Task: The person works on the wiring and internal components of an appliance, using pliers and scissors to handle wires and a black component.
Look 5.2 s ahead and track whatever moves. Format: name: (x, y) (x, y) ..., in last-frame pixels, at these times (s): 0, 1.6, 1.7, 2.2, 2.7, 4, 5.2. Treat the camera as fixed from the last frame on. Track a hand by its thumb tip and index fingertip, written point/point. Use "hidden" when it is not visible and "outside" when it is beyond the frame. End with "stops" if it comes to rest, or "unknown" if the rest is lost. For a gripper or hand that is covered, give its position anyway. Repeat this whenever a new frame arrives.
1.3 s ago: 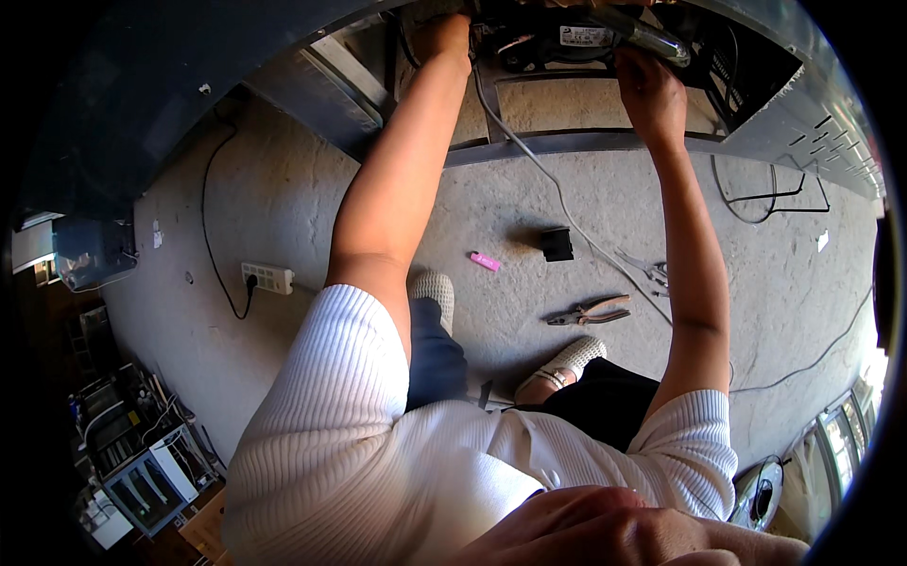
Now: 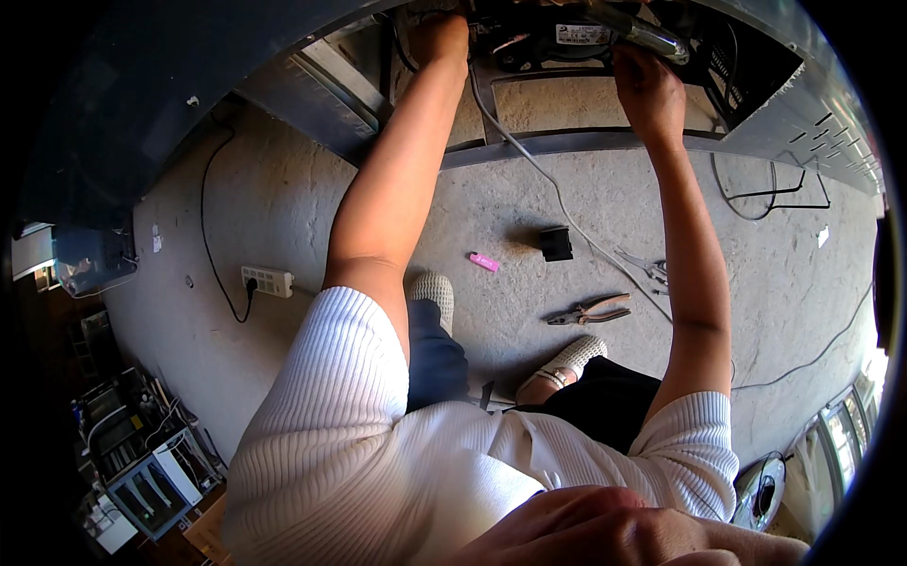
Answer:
bundle of thin wires: (476, 34) (454, 42) (455, 42) (447, 41) (446, 40) (451, 39) (464, 32)
left hand: (448, 17)/(443, 26) (424, 15)/(417, 13) (426, 16)/(421, 14) (435, 12)/(434, 20) (443, 15)/(441, 23) (448, 13)/(445, 19) (448, 9)/(451, 19)

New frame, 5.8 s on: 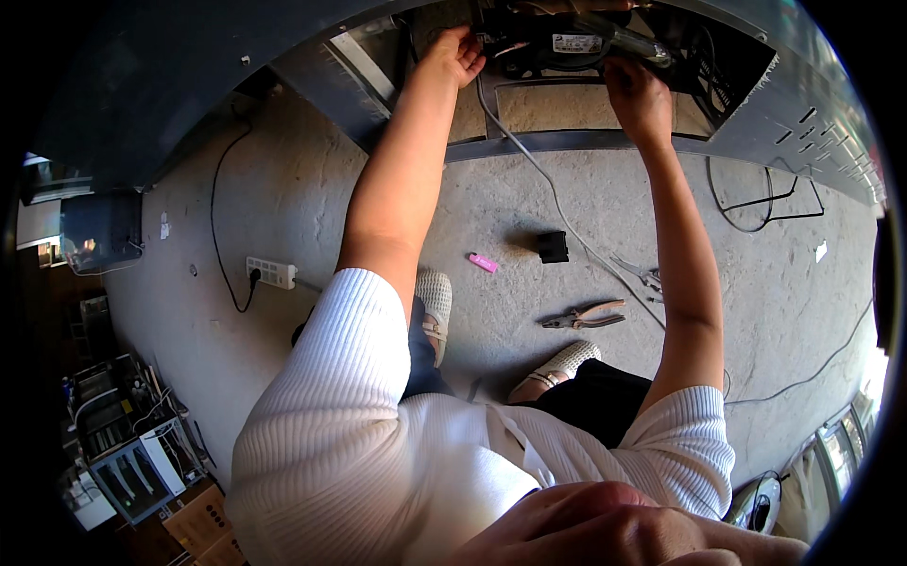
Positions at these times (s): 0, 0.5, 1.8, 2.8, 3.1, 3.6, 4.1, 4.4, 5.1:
bundle of thin wires: (485, 45) (481, 42) (480, 42) (481, 40) (485, 39) (481, 40) (482, 42) (465, 41) (459, 48)
left hand: (464, 26)/(469, 30) (468, 23)/(469, 26) (466, 26)/(467, 29) (471, 20)/(471, 23) (476, 21)/(475, 24) (474, 19)/(478, 20) (460, 27)/(464, 32) (458, 17)/(453, 11) (460, 28)/(457, 25)

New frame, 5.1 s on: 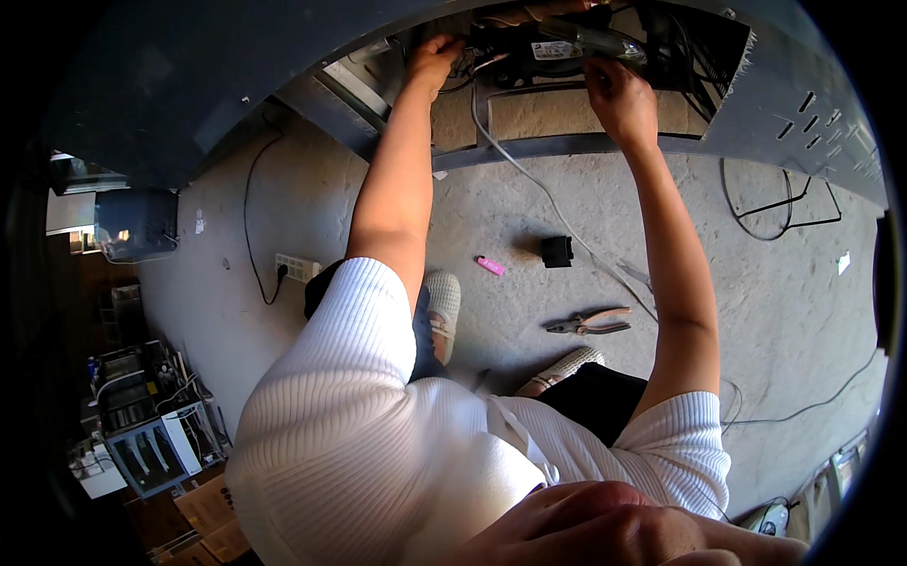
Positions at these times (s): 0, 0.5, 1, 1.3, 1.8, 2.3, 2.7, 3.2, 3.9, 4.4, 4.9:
bundle of thin wires: (465, 59) (477, 56) (479, 54) (484, 56) (482, 58) (486, 59) (490, 54) (496, 48) stops
left hand: (463, 41)/(462, 38) (470, 42)/(469, 40) (477, 42)/(468, 37) (472, 45)/(467, 41) (474, 44)/(470, 37) (476, 41)/(469, 31) (461, 33)/(451, 30) (479, 34)/(482, 44) (487, 33)/(492, 46) (482, 32)/(487, 38) (481, 30)/(484, 23)
right hand: (592, 69)/(589, 62) (599, 74)/(597, 63) (601, 73)/(600, 64) (603, 75)/(601, 65) (601, 74)/(602, 66) (607, 75)/(605, 68) stops

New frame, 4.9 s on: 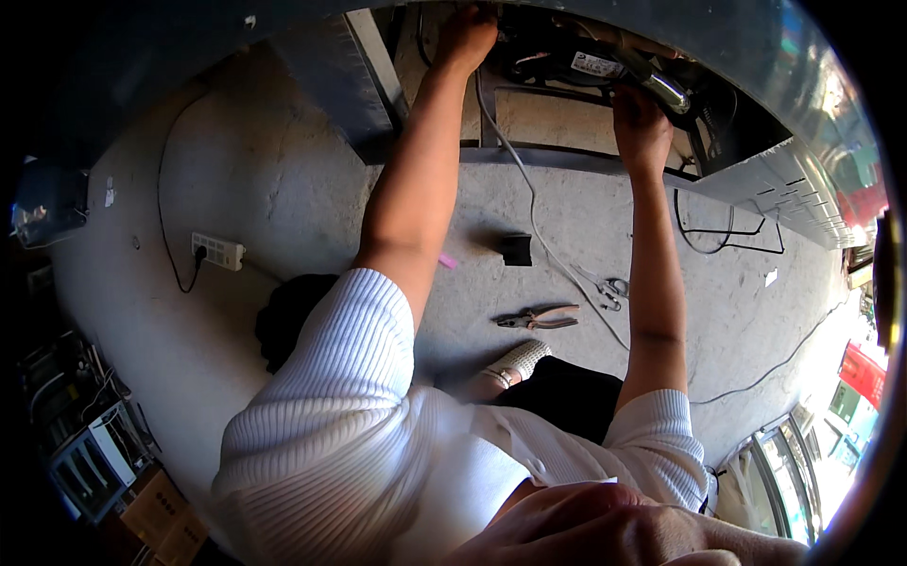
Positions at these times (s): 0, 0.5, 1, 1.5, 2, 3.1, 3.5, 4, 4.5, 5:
bundle of thin wires: (497, 34) (507, 30) (506, 35) (493, 34) (499, 35) (503, 34) (494, 31) (482, 33) (465, 40) (465, 40)
left hand: (491, 8)/(492, 1) (491, 14)/(487, 19) (495, 16)/(488, 21) (497, 15)/(493, 22) (501, 19)/(498, 28) (492, 13)/(485, 20) (480, 5)/(482, 18) (464, 23)/(470, 25) (539, 140)/(532, 112) (324, 278)/(330, 276)
right hand: (618, 94)/(621, 85) (627, 95)/(627, 85) (625, 94)/(624, 87) (623, 94)/(625, 84) (624, 96)/(623, 88) (628, 99)/(627, 91) (627, 95)/(628, 88) (626, 97)/(626, 90) (597, 88)/(596, 86) (583, 151)/(577, 142)

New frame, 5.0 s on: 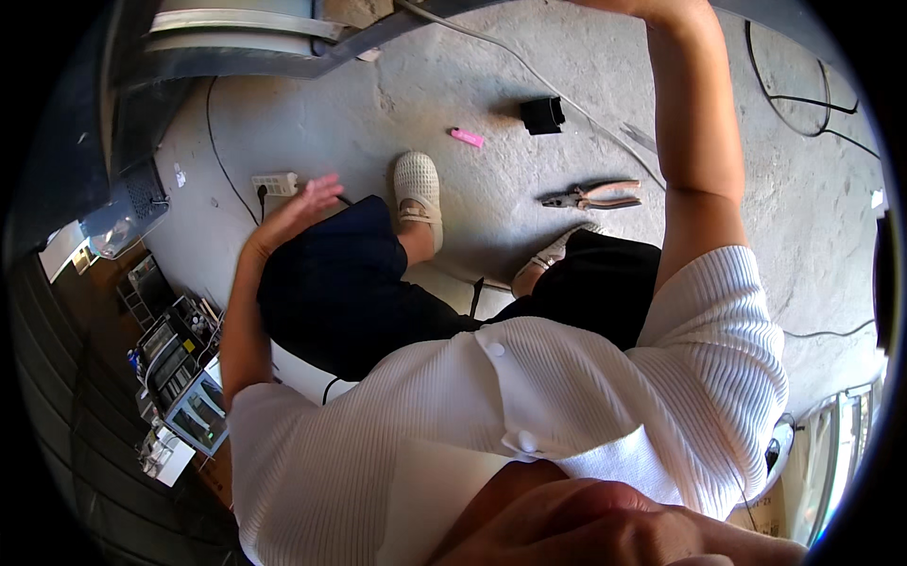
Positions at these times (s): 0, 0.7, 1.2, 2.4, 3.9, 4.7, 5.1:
black plastic cover: (543, 116) (543, 116) (542, 138) (555, 181) (519, 180) (508, 174) (512, 179)
left hand: (320, 184)/(340, 178) (394, 190)/(415, 195) (434, 103)/(463, 93) outside outside outside outside
right hand: outside (511, 148)/(493, 121) (550, 162)/(537, 107) (539, 213)/(574, 156) (515, 217)/(530, 151) (506, 211)/(517, 143) (510, 215)/(521, 146)

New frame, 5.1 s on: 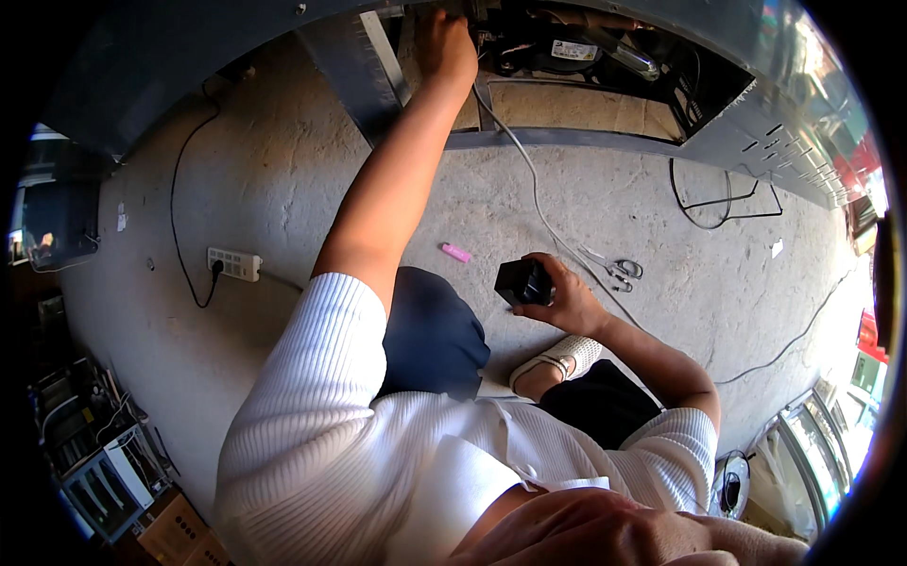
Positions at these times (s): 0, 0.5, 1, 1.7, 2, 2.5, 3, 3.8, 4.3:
bundle of thin wires: (475, 35) (472, 36) (473, 40) (455, 44) (442, 44) (454, 46) stops
left hand: (463, 25)/(456, 16) (454, 12)/(449, 11) (461, 28)/(457, 17) (451, 23)/(438, 2) (436, 22)/(427, 13) (440, 20)/(427, 15) (442, 33)/(442, 34) (454, 26)/(442, 26) (456, 23)/(446, 20)

